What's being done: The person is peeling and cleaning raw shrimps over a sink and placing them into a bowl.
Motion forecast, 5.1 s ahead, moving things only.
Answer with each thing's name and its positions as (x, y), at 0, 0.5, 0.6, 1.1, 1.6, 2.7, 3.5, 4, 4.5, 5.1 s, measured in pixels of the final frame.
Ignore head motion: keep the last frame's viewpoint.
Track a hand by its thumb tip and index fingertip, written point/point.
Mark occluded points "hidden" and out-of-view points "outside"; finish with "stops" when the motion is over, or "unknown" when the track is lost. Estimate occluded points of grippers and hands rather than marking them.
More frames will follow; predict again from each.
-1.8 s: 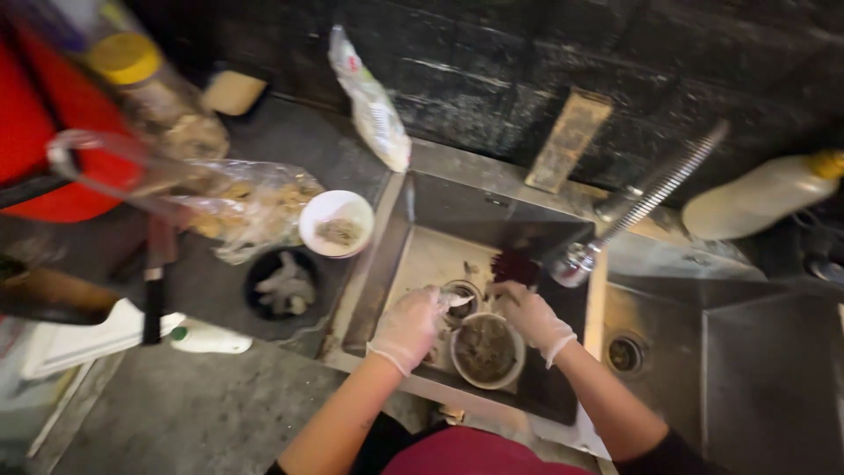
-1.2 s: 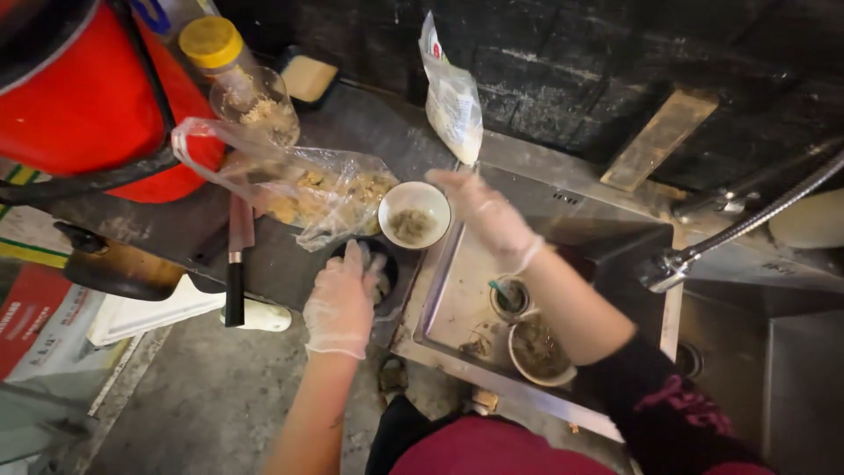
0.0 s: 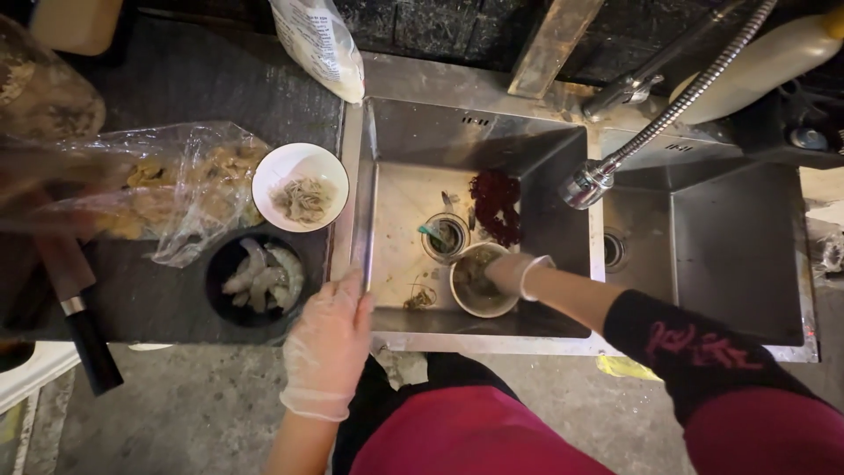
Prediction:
raw grey shrimp: hidden (507, 269) (507, 262) (501, 252) (501, 256) (518, 252) (476, 251) (486, 256) stops
left hand: (373, 301)/(359, 275) (515, 302)/(504, 263) (516, 296)/(507, 261) (492, 270)/(484, 257) (494, 277)/(493, 279) (522, 266)/(511, 250) (485, 268)/(478, 252) (504, 269)/(498, 255) (493, 268)/(493, 255) (495, 262)/(496, 250)
right hand: (502, 284)/(502, 288) (503, 263)/(503, 269) (509, 260)/(500, 271) (516, 271)/(517, 255) (507, 259)/(503, 251) (511, 249)/(512, 252) (547, 256)/(538, 249) (487, 267)/(496, 259) (482, 277)/(491, 263) (486, 269)/(495, 255)

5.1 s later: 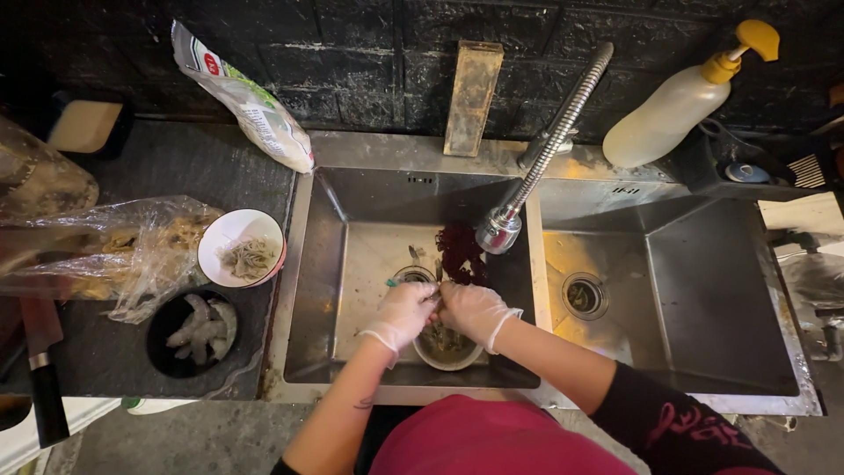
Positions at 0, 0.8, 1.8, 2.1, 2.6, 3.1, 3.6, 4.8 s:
raw grey shrimp: (437, 298) (435, 299) (426, 282) (432, 285) (435, 282) (427, 273) (425, 274) (388, 281)
left hand: (439, 307)/(444, 295) (430, 298)/(441, 286) (421, 285)/(418, 274) (435, 292)/(436, 281) (435, 296)/(440, 281) (421, 271)/(423, 257) (417, 272)/(413, 259) (375, 289)/(374, 276)
right hand: (443, 316)/(452, 301) (453, 299)/(439, 302) (460, 299)/(461, 287) (437, 299)/(448, 289) (448, 296)/(445, 284) (449, 311)/(450, 308) (441, 297)/(447, 286) (382, 266)/(373, 255)

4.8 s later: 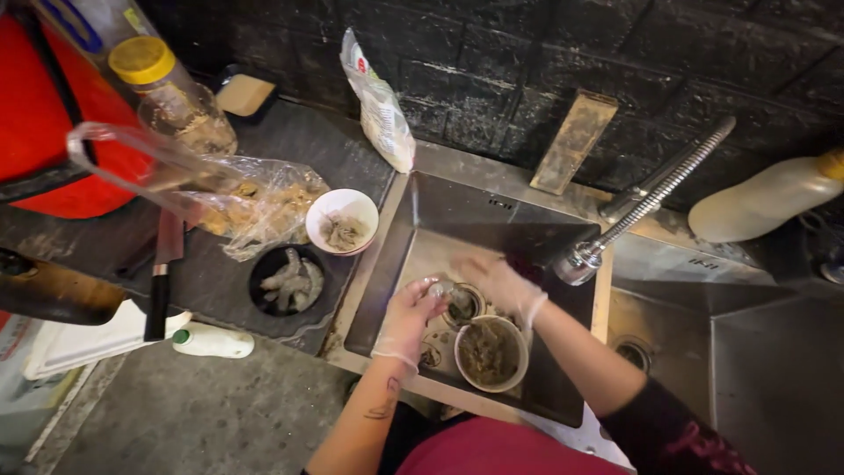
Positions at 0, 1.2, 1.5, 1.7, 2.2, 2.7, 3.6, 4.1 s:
raw grey shrimp: (443, 289) (487, 282) (481, 266) (487, 275) (463, 272) (376, 279) (292, 277) (292, 277)
left hand: (438, 290)/(437, 278) (482, 278)/(480, 282) (474, 258)/(474, 279) (479, 266)/(481, 285) (461, 274)/(461, 276) (449, 305)/(443, 291) (414, 316)/(413, 297) (414, 320)/(412, 302)
right hand: (454, 268)/(445, 258) (499, 295)/(497, 291) (520, 296)/(505, 301) (512, 285)/(508, 256) (508, 310)/(495, 292) (391, 278)/(383, 272) (482, 350)/(479, 345) (488, 372)/(486, 351)

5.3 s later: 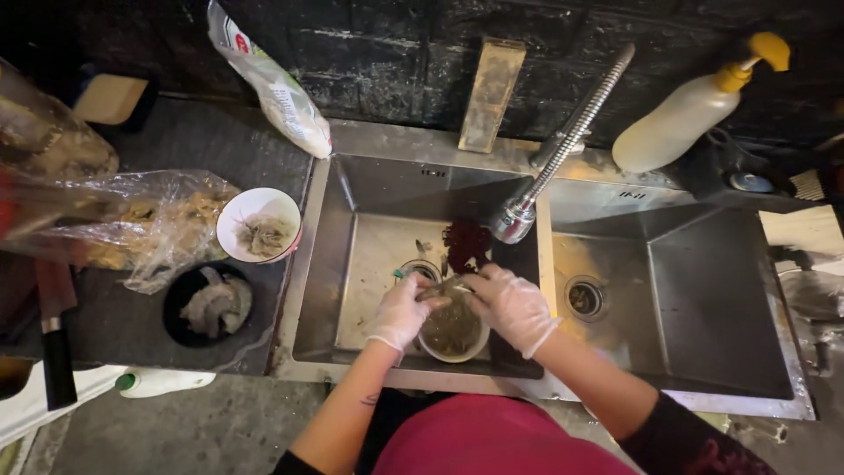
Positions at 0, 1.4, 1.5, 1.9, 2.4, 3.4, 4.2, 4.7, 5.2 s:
raw grey shrimp: (446, 286) (440, 285) (447, 283) (450, 289) (449, 297) (400, 277) (446, 289) stops
left hand: (446, 305)/(440, 287) (440, 297)/(422, 275) (452, 297)/(428, 276) (456, 297)/(438, 287) (457, 310)/(442, 302) (398, 289)/(393, 265) (442, 294)/(448, 279) stops
right hand: (469, 303)/(464, 286) (442, 295)/(438, 290) (435, 286)/(426, 286) (447, 279)/(445, 278) (445, 276)/(440, 284) (460, 325)/(468, 295) (453, 306)/(461, 294) (445, 302)/(460, 288) (458, 304)/(455, 293)

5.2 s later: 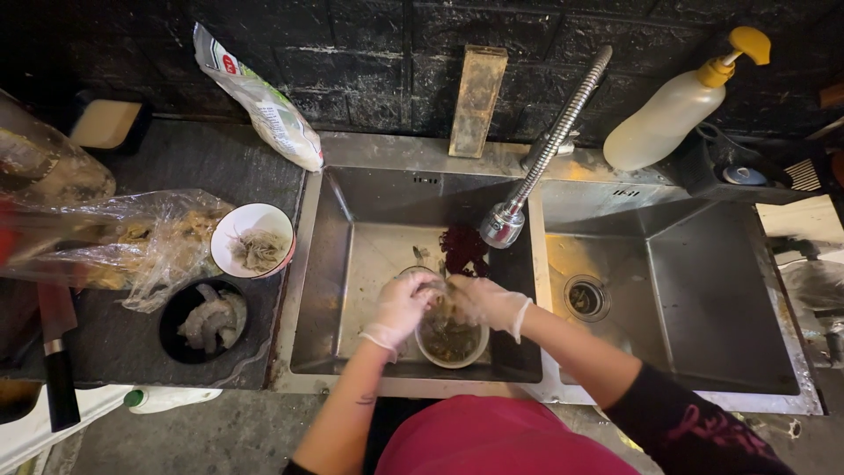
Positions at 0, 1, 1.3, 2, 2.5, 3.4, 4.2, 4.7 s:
raw grey shrimp: (439, 290) (411, 272) (429, 284) (435, 295) (437, 295) (421, 280) (383, 278) (433, 271)
left hand: (437, 299)/(443, 285) (396, 286)/(406, 264) (441, 295)/(444, 292) (442, 310)/(436, 305) (435, 311)/(438, 303) (424, 280)/(420, 277) (364, 291)/(361, 273) (423, 286)/(427, 263)
right hand: (453, 309)/(451, 298) (471, 296)/(471, 293) (463, 285)/(464, 281) (470, 281)/(462, 268) (442, 307)/(437, 298) (421, 298)/(423, 291) (379, 284)/(377, 276) (428, 288)/(429, 274)

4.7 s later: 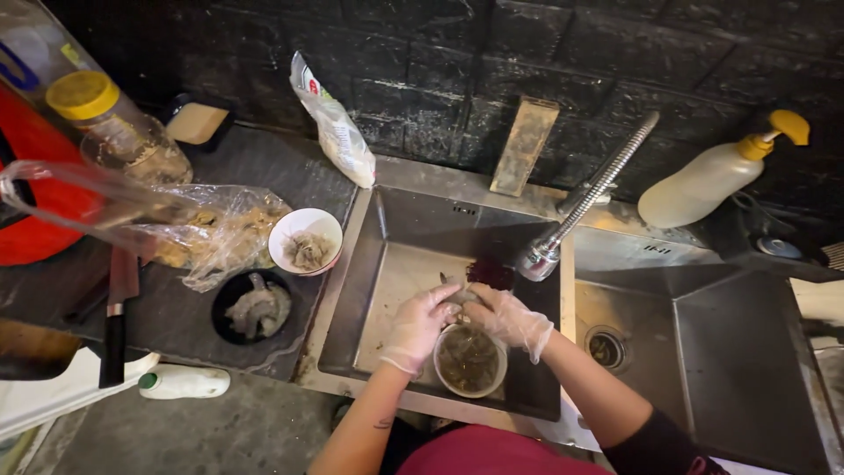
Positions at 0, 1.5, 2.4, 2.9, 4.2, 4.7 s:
raw grey shrimp: (460, 297) (467, 285) (259, 314) stops
left hand: (453, 308)/(459, 287) (415, 312)/(414, 319) (389, 337)/(383, 333) (389, 339)/(384, 329) (393, 343)/(386, 329) (391, 347)/(384, 333)
right hand: (457, 311)/(459, 298) (472, 318)/(471, 315) (458, 347)/(462, 344) (467, 391)/(471, 356) (475, 355)/(477, 344) (471, 356)/(463, 354)

